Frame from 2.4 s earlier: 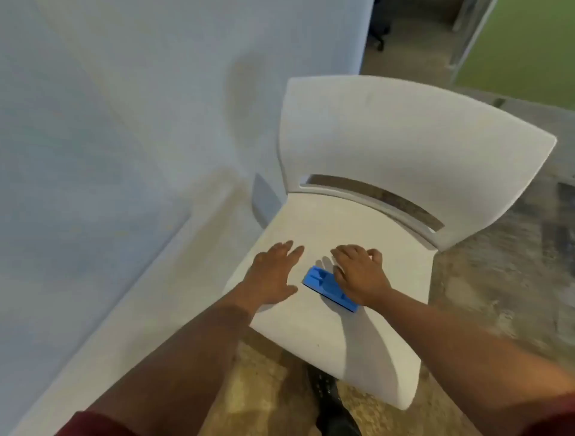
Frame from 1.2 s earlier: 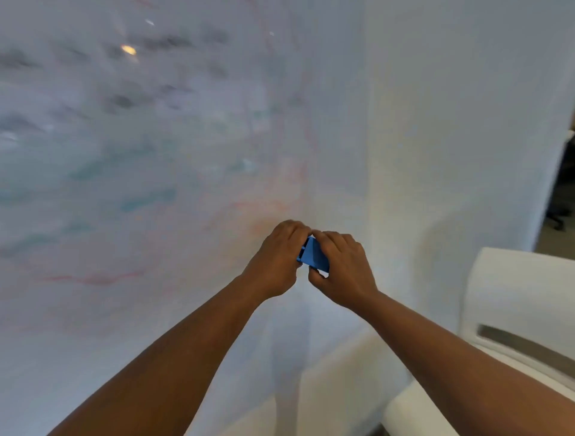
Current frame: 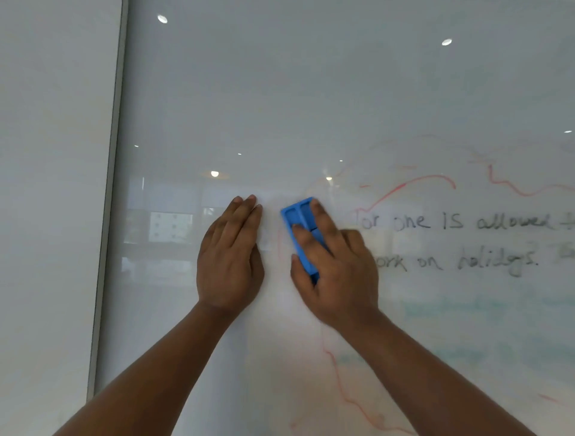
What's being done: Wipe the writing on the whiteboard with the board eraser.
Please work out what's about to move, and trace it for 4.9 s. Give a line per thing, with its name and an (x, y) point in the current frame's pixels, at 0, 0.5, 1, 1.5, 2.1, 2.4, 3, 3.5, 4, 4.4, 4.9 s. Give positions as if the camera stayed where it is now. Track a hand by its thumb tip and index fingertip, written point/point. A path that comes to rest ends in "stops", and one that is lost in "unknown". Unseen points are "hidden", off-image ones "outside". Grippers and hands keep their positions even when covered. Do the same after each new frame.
blue board eraser: (308, 238) (292, 256) (315, 254) (319, 261) (316, 262) (358, 303) (336, 323) (340, 372) (337, 377) (388, 338) (369, 280)
left hand: (243, 235)/(252, 206) (241, 234)/(249, 205) (236, 244)/(244, 200) (232, 254)/(245, 206) (249, 266)/(262, 228) (237, 299)/(259, 261) (249, 301)/(268, 271) (253, 320)/(276, 290) (254, 331)/(280, 300) (261, 327)/(285, 296) (308, 249)/(309, 217)
right hand: (298, 257)/(300, 228) (290, 271)/(293, 237) (303, 269)/(306, 237) (302, 263)/(308, 236) (293, 275)/(305, 250) (338, 302)/(353, 280) (319, 325)/(331, 301) (315, 377)/(326, 354) (319, 379)/(333, 357) (369, 337)/(387, 320) (357, 291)/(367, 267)

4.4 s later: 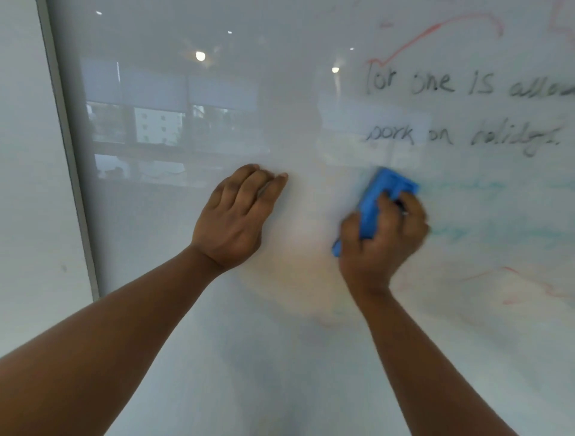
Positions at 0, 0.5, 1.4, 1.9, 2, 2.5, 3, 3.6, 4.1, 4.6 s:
blue board eraser: (376, 214) (366, 154) (392, 45) (416, 1) (323, 47) (376, 16) (444, 18) outside outside outside
left hand: (248, 200)/(274, 168) (301, 115)/(305, 73) (290, 96)/(291, 45) (286, 96)/(269, 25) (285, 96)/(270, 24) (284, 97)/(267, 30) (320, 74)/(307, 8) (378, 29)/outside (385, 28)/outside (366, 47)/outside
right hand: (358, 213)/(379, 197) (352, 166)/(366, 140) (374, 71)/(383, 22) (374, 36)/outside (321, 75)/(318, 48) (370, 35)/(378, 2) (418, 46)/outside outside (434, 29)/outside (493, 19)/outside

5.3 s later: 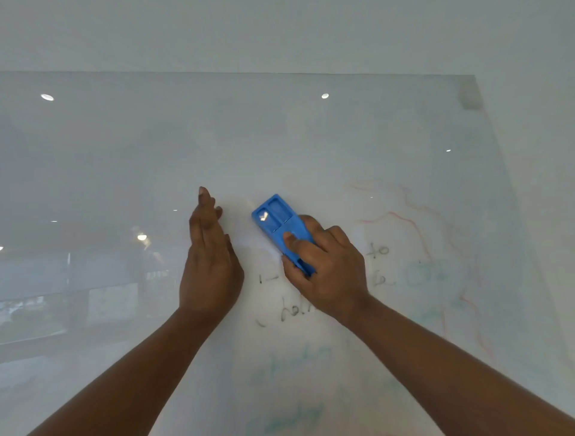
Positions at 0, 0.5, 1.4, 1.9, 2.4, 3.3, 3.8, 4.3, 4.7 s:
blue board eraser: (287, 234) (350, 186) (372, 190) (381, 204) (435, 186) (376, 212) (301, 234) (246, 298) (257, 308)
left hand: (219, 236)/(200, 187) (220, 236)/(206, 191) (269, 222)/(267, 168) (283, 219)/(265, 166) (284, 219)/(266, 174) (213, 258)/(224, 218) (199, 270)/(207, 230) (198, 289)/(201, 249) (205, 288)/(211, 252)
right hand: (302, 247)/(303, 227) (335, 203)/(344, 185) (346, 216)/(355, 197) (377, 222)/(384, 208) (412, 199)/(426, 188) (359, 225)/(377, 212) (278, 260)/(289, 244) (238, 322)/(244, 302) (250, 326)/(253, 303)

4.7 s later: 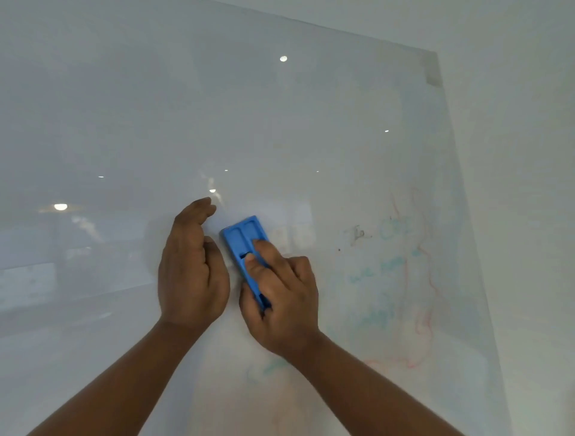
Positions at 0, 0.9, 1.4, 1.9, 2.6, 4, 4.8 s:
blue board eraser: (254, 261) (370, 214) (439, 190) (383, 199) (414, 236) (324, 280) (231, 346)
left hand: (200, 242)/(206, 203) (297, 217)/(318, 177) (326, 211)/(349, 176) (327, 209)/(351, 177) (349, 209)/(352, 194) (225, 272)/(250, 239) (148, 326)/(174, 286)
right hand: (248, 278)/(251, 256) (385, 218)/(390, 201) (426, 198)/(434, 184) (387, 212)/(389, 193) (409, 251)/(416, 234) (316, 292)/(324, 271) (215, 367)/(218, 346)

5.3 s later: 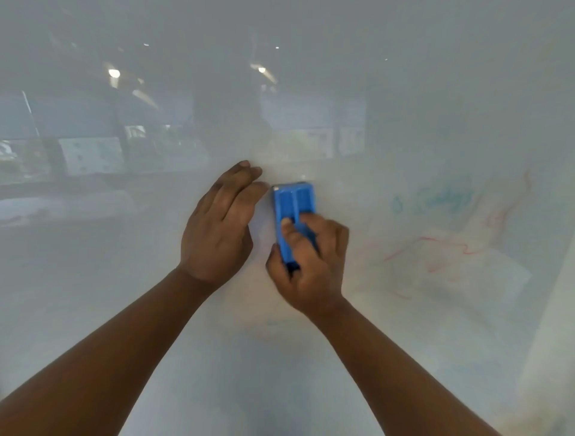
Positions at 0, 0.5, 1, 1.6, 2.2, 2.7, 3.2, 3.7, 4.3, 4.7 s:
blue board eraser: (296, 226) (284, 264) (263, 280) (267, 314) (329, 287) (281, 300) (253, 219) (249, 238) (270, 304) (412, 272)
left hand: (231, 205)/(254, 181) (221, 208)/(240, 176) (212, 214)/(235, 178) (191, 238)/(215, 214) (182, 252)/(195, 226) (179, 252)/(188, 225) (161, 249)/(169, 216) (119, 254)/(127, 213) (260, 268)/(253, 223) (322, 252)/(322, 214)
right hand: (283, 245)/(291, 224) (266, 281)/(273, 258) (252, 299)/(255, 278) (263, 319)/(258, 296) (299, 300)/(312, 281) (262, 309)/(276, 291) (221, 246)/(229, 218) (224, 250)/(239, 225) (257, 319)/(259, 293) (387, 278)/(417, 259)

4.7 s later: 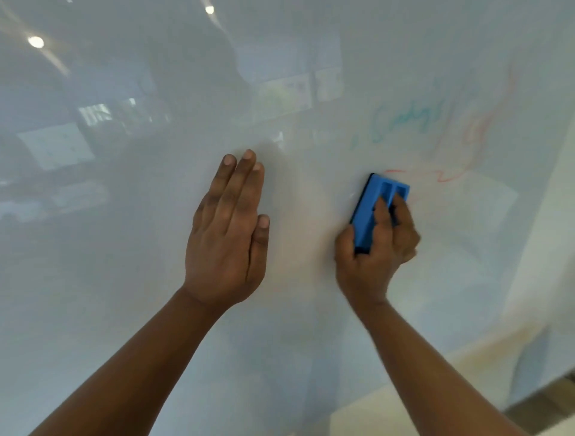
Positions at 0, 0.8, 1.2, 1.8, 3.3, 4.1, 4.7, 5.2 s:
blue board eraser: (377, 214) (411, 210) (398, 209) (411, 190) (411, 127) (456, 198) (498, 115) (523, 81)
left hand: (258, 209)/(249, 161) (293, 152)/(317, 138) (298, 152)/(321, 128) (296, 151)/(323, 125) (294, 153)/(318, 105) (290, 162)/(319, 109) (319, 107)/(356, 54) (328, 88)/(372, 39)
right hand: (351, 225)/(381, 198) (389, 210)/(414, 186) (373, 216)/(398, 190) (393, 191)/(426, 176) (370, 134)/(400, 101) (448, 179)/(472, 182) (500, 117)/(523, 113) (506, 75)/(539, 67)

